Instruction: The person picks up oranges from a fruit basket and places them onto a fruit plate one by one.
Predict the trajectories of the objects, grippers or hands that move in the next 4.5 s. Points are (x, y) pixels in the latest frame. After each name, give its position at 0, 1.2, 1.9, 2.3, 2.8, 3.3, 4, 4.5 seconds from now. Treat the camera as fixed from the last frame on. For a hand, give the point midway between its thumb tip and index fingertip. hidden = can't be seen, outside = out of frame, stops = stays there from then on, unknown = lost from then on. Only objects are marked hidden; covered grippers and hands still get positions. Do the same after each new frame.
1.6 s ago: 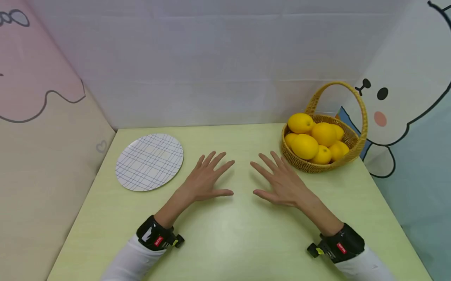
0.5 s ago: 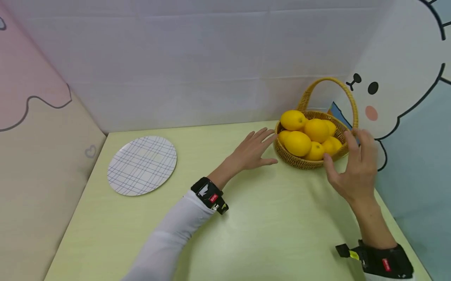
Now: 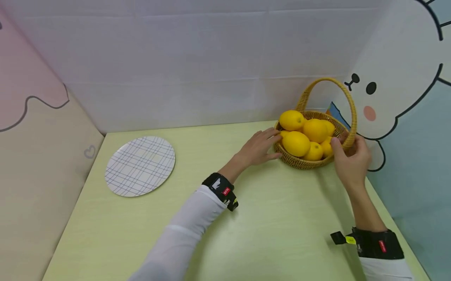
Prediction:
wicker basket with handle: (314, 141) (279, 150) (250, 157) (243, 158) stops
yellow citrus fruit: (297, 144) (275, 161) (249, 172) (243, 174) stops
yellow citrus fruit: (292, 120) (257, 137) (227, 149) (220, 150) stops
yellow citrus fruit: (315, 130) (281, 138) (251, 146) (245, 147) stops
left hand: (281, 146) (256, 169) (232, 182) (226, 184) (226, 185) (228, 174) (258, 180) (255, 181)
right hand: (336, 137) (312, 146) (283, 152) (276, 153) stops

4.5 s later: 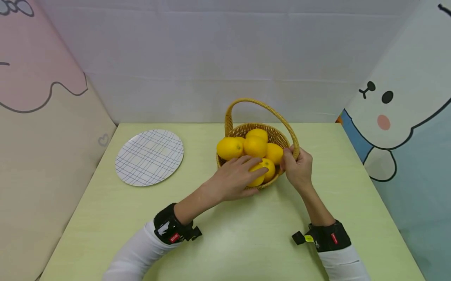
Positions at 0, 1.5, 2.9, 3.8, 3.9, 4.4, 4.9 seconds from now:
yellow citrus fruit: (252, 174) (249, 167) (163, 125) (161, 130) stops
left hand: (262, 181) (257, 170) (167, 123) (163, 123) (163, 124) (165, 124) (168, 124)

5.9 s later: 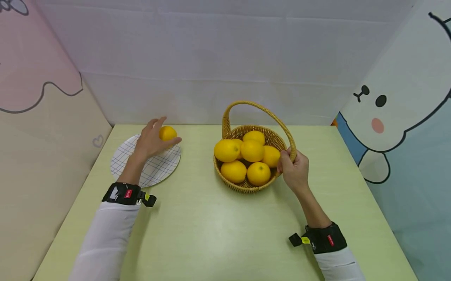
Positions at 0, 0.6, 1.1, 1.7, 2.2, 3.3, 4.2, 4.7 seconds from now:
yellow citrus fruit: (227, 151) (227, 151) (227, 151) (227, 151) (229, 150) (229, 151) (231, 149) (216, 145)
left hand: (172, 127) (193, 138) (221, 147) (237, 149) (237, 152) (237, 151) (238, 150) (223, 147)

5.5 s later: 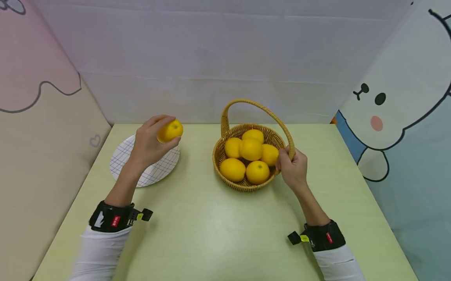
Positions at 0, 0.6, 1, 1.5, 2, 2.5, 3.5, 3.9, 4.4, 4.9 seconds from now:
yellow citrus fruit: (170, 130) (149, 122) (142, 122) (141, 124) (143, 128) (144, 129) (146, 130) (149, 130) (153, 131) (153, 131)
left hand: (176, 129) (154, 120) (145, 116) stops

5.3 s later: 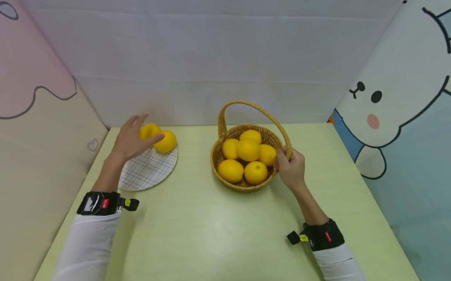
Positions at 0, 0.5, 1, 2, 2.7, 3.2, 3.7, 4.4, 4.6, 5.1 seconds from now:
yellow citrus fruit: (249, 151) (249, 151) (249, 151) (249, 151) (250, 150) (250, 150) (251, 151) (252, 145) (251, 143) (247, 140)
left hand: (154, 124) (181, 132) (208, 142) (254, 147) (260, 149) (257, 151) (256, 152) (256, 146) (256, 143) (251, 140)

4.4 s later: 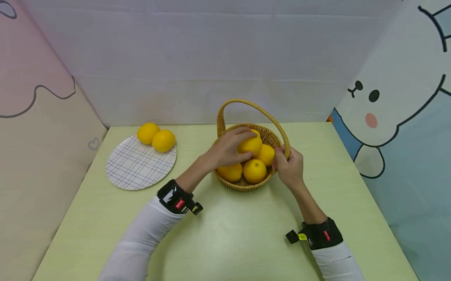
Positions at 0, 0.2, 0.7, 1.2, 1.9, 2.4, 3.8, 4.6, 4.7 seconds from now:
yellow citrus fruit: (250, 144) (250, 142) (246, 139) (223, 141) (183, 144) (162, 147) (163, 158) stops
left hand: (255, 145) (254, 142) (250, 138) (227, 141) (184, 144) (164, 148) (164, 159) stops

